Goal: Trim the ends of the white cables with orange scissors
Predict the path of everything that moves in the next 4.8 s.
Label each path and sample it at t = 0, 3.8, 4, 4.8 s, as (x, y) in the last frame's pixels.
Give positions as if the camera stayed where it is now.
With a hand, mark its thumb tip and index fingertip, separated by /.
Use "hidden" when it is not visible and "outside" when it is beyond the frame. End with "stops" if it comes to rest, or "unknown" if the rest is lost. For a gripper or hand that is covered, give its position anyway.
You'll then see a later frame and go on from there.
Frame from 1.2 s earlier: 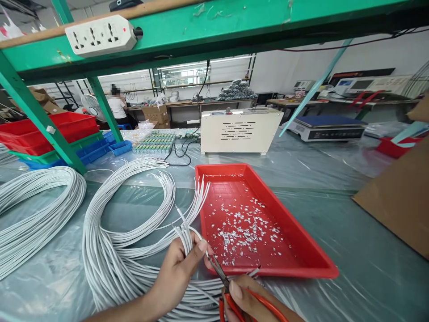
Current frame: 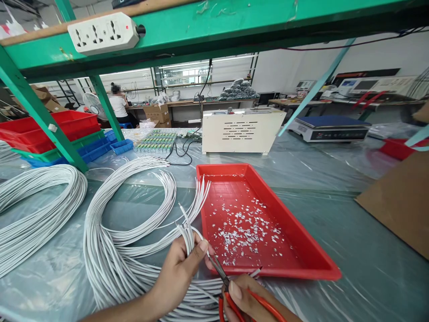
orange-handled scissors: (227, 285) (229, 286) (232, 287) (252, 280)
bunch of white cables: (189, 240) (190, 236) (192, 238) (198, 248)
left hand: (208, 236)/(213, 255) (207, 237)/(213, 256) (210, 239)/(213, 259) (218, 249)/(221, 278)
right hand: (222, 280)/outside (213, 296)/(231, 307) (211, 300)/(232, 305) (229, 263)/(229, 267)

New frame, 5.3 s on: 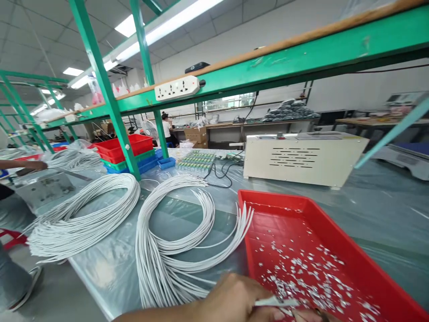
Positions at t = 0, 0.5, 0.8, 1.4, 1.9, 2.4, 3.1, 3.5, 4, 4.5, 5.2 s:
orange-handled scissors: outside outside outside outside outside outside outside outside outside outside (343, 303)
bunch of white cables: (246, 277) (245, 279) (246, 283) (253, 294) (259, 295) (263, 294) (256, 280) (260, 284) (264, 292) (256, 278) (252, 289)

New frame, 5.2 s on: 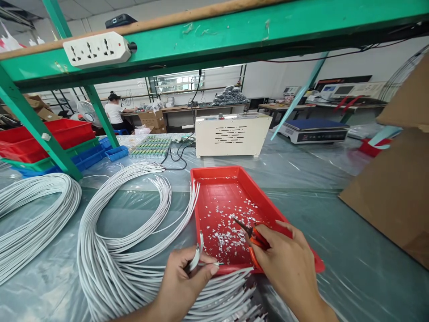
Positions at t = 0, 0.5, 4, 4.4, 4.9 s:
orange-handled scissors: (253, 239) (255, 275) (228, 283) (234, 278) (234, 279)
bunch of white cables: (196, 257) (195, 263) (186, 240) (189, 253) (193, 263)
left hand: (217, 264)/(216, 267) (213, 266)/(216, 268) (199, 241)/(207, 258) (206, 256)/(215, 263) (209, 265)/(219, 267)
right hand: (254, 236)/(253, 239) (232, 257)/(230, 258) (209, 275)/(227, 297) (215, 272)/(216, 272) (218, 271)/(218, 273)

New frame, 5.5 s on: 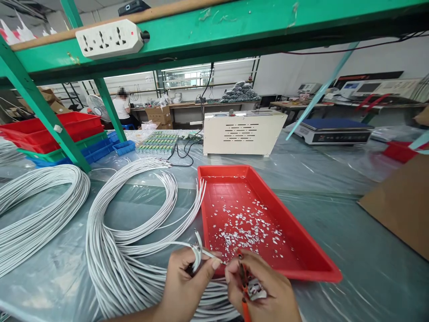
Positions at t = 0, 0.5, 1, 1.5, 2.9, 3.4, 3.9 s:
orange-handled scissors: (244, 285) (248, 281) (248, 281) (258, 278) (251, 266) (250, 270) (248, 273)
bunch of white cables: (197, 257) (200, 253) (199, 247) (196, 253) (210, 259) stops
left hand: (219, 259)/(224, 269) (220, 257)/(223, 270) (217, 253)/(218, 273) (226, 267)/(235, 269) (229, 272)/(229, 263) (229, 270)/(222, 258) (229, 271)/(225, 261)
right hand: (231, 270)/(229, 278) (231, 268)/(233, 275) (231, 270)/(227, 273) (230, 266)/(232, 276) (226, 261)/(235, 270) (247, 263)/(257, 276) (248, 266)/(256, 280)

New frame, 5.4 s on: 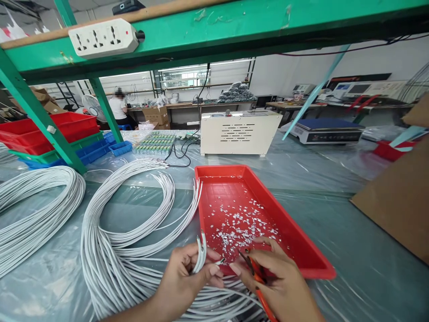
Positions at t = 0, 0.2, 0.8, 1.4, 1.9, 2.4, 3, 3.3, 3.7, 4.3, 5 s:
orange-handled scissors: (256, 276) (249, 277) (249, 265) (256, 260) (264, 259) (267, 256) (266, 247) (263, 250) (261, 253) (262, 255) (259, 258)
bunch of white cables: (200, 256) (198, 253) (206, 262) (219, 265) (217, 255) (204, 240) (219, 233) (217, 231) (219, 233) (219, 233) (215, 236)
left hand: (221, 266)/(219, 259) (220, 260)/(221, 263) (224, 269)/(232, 275) (233, 286)/(232, 278) (229, 264)/(231, 285) (231, 248)/(229, 244) (239, 236)/(241, 233) (237, 232)/(239, 239) (241, 237)/(243, 247) (243, 242)/(244, 250) (236, 241)/(236, 247)
right hand: (235, 263)/(251, 282) (228, 270)/(225, 263) (227, 272)/(232, 281) (234, 254)/(245, 264) (240, 253)/(237, 246) (241, 248)/(243, 247) (251, 238)/(268, 250) (251, 245)/(278, 264) (250, 247)/(277, 267) (250, 250)/(281, 268) (247, 250)/(275, 275)

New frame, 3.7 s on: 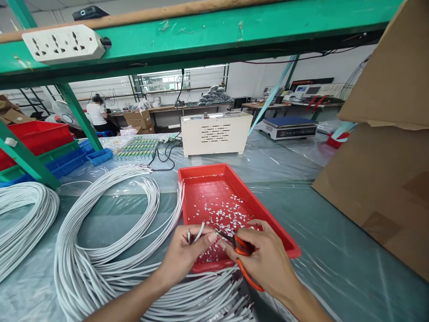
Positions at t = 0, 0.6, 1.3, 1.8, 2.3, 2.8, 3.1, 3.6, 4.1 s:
orange-handled scissors: (238, 246) (239, 248) (235, 251) (236, 252) (245, 256) (246, 256) (246, 254) (240, 249) (239, 252)
left hand: (217, 235)/(221, 244) (219, 238)/(221, 246) (214, 239)/(214, 245) (214, 233)/(215, 240) (218, 242)/(218, 246) (221, 245)/(221, 251) (227, 248)/(225, 251) (214, 232)/(224, 238) (219, 238)/(228, 255)
right hand: (228, 243)/(251, 257) (228, 246)/(254, 258) (225, 246)/(249, 265) (220, 248)/(239, 262) (219, 248)/(216, 241) (223, 244)/(219, 244) (227, 245)/(224, 248) (228, 245)/(251, 259) (225, 248)/(252, 263)

